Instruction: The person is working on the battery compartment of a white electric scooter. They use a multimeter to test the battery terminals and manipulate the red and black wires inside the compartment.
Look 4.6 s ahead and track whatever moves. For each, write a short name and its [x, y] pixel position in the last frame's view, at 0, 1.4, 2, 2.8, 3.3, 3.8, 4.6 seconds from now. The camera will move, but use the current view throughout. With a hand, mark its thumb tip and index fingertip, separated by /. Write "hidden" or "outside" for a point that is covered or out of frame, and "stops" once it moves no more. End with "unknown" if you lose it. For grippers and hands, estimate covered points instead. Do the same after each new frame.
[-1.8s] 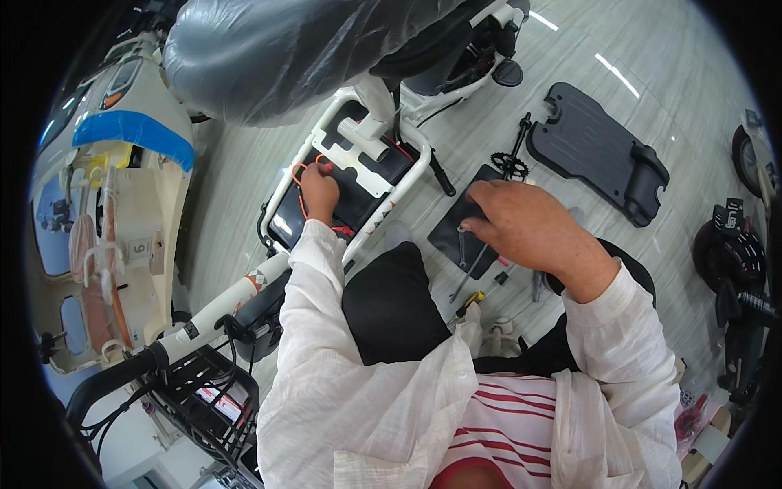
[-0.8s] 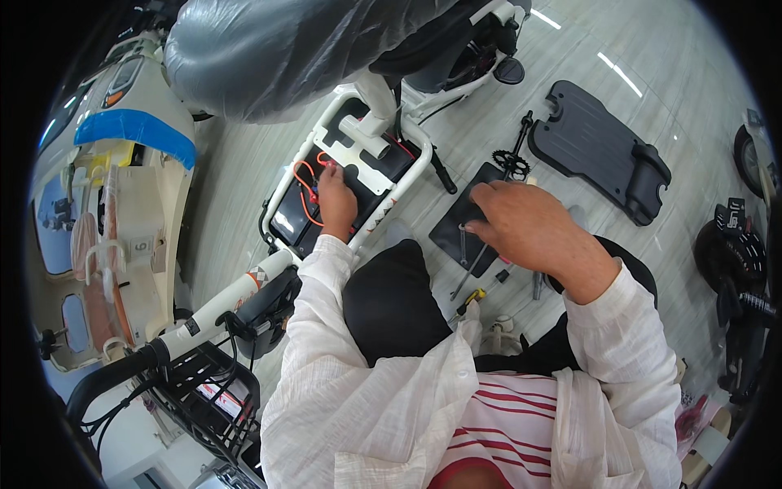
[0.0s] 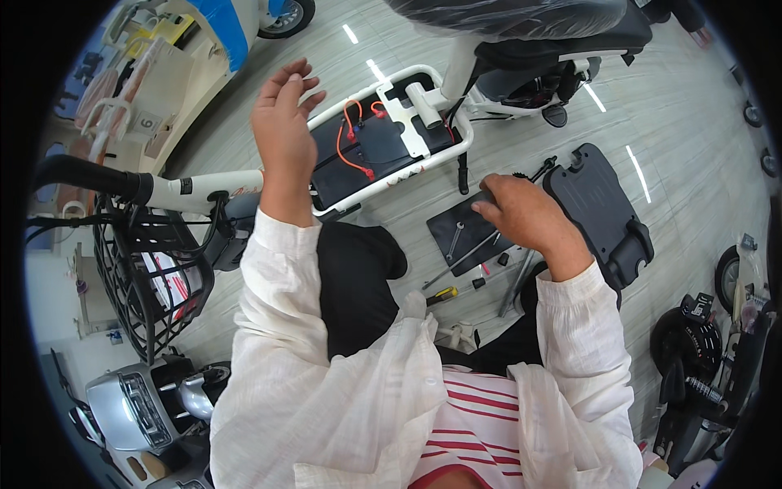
left hand: [299, 78]/[307, 66] [386, 89]/[398, 84] [397, 85]/[405, 81] [364, 85]/[373, 80] [359, 86]/[366, 82] unknown
right hand: [481, 208]/[492, 195] [463, 257]/[475, 241] [473, 254]/[480, 233] [466, 252]/[477, 236] stops

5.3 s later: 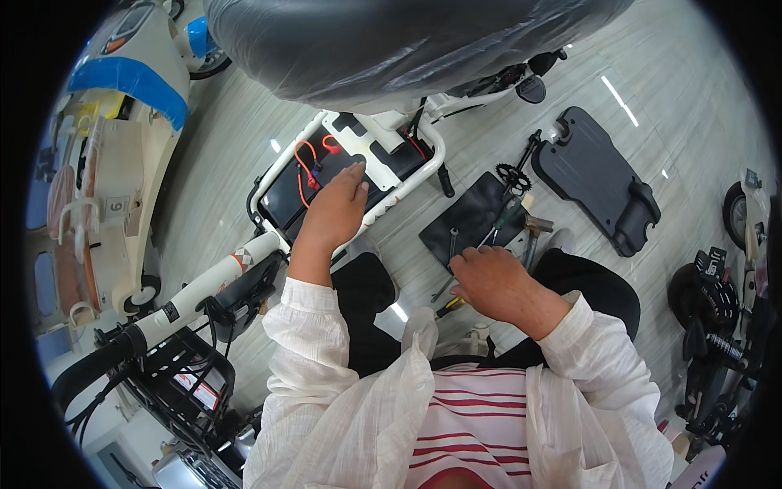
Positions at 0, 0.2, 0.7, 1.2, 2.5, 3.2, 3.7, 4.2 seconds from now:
right hand: [459, 293]/[466, 272] [459, 292]/[467, 272] [463, 288]/[472, 267] [480, 288]/[483, 273] [467, 287]/[470, 273] [473, 290]/[470, 271] stops

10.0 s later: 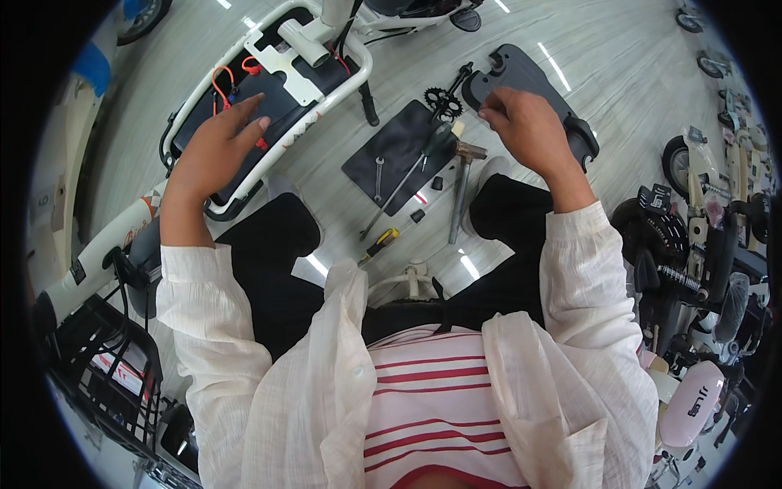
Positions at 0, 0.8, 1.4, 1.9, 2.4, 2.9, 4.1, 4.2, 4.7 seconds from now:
yellow and black screwdriver: [375, 248] [376, 249] [370, 253] [367, 223] [233, 117] [209, 113] [216, 120] [218, 117] [226, 118]
left hand: [264, 120]/[259, 98] [326, 178]/[319, 143] [303, 178]/[296, 145] [227, 161]/[220, 132] [238, 135]/[247, 111] [273, 163]/[266, 136] [303, 174]/[278, 142] stops
right hand: [485, 111]/[492, 108] [400, 257]/[397, 252] [396, 259]/[391, 251] [379, 203]/[373, 179] [255, 92]/[281, 69] [238, 94]/[263, 76] [247, 105]/[271, 80] [252, 102]/[276, 77] [260, 107]/[284, 78]

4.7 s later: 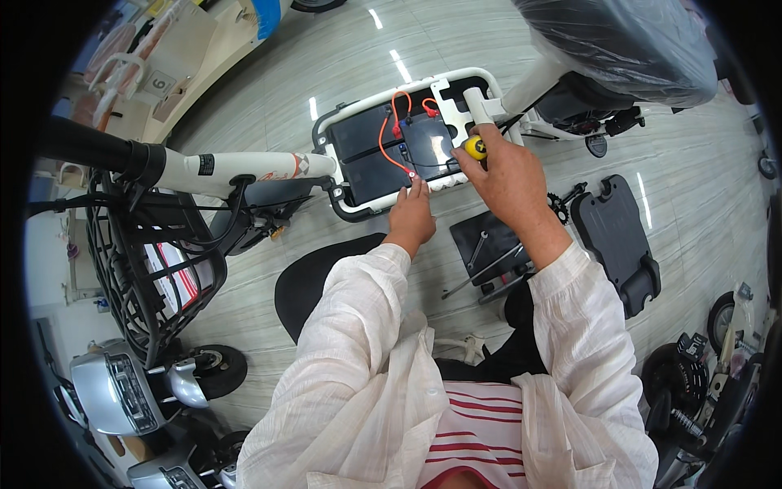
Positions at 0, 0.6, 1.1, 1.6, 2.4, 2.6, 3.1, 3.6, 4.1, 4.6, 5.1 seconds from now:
yellow and black screwdriver: [459, 154] [453, 154] [437, 160] [435, 164] [416, 172] [415, 165] [379, 175] [400, 166] [401, 169] [411, 163] [367, 186]
right hand: [458, 154]/[481, 143] [451, 154]/[473, 140] [430, 163]/[451, 148] [428, 168]/[448, 150] [412, 181]/[416, 150] [408, 179]/[412, 141] [481, 141]/[499, 124] [576, 180]/[582, 165] [615, 191]/[615, 172] [494, 174]/[505, 167] [349, 188]/[357, 167]

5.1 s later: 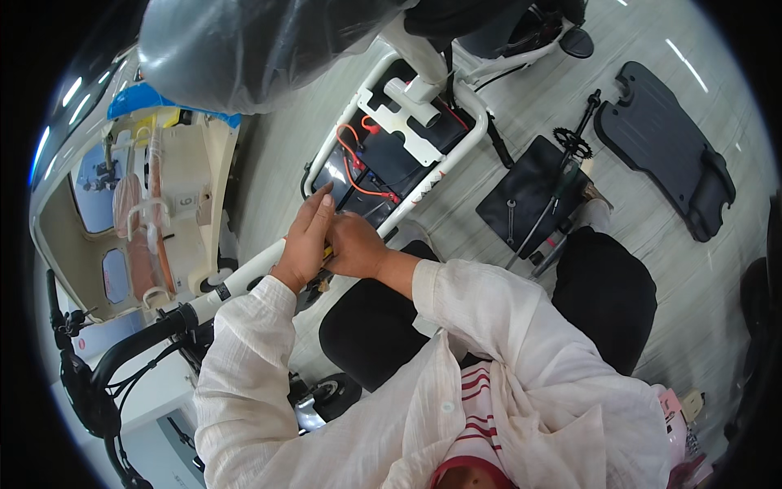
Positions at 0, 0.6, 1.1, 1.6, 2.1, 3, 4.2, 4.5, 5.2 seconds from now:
yellow and black screwdriver: [330, 248] [335, 238] [339, 229] [339, 230] [339, 228] [333, 241] [345, 226] [342, 224] [339, 230]
left hand: [322, 194]/[327, 187] [340, 176]/[333, 171] [331, 176]/[334, 176] [326, 177]/[329, 179] [319, 174]/[326, 179] [290, 200]/[311, 197] [338, 239]/[328, 218] [342, 229]/[316, 221] [342, 227]/[325, 208]
right hand: [319, 256]/[315, 237] [311, 236]/[315, 220] [322, 245]/[331, 233] [323, 249]/[330, 235] [323, 253]/[325, 233] [328, 259]/[314, 234] [428, 98]/[451, 81] [439, 91]/[450, 81] [441, 90]/[456, 78]

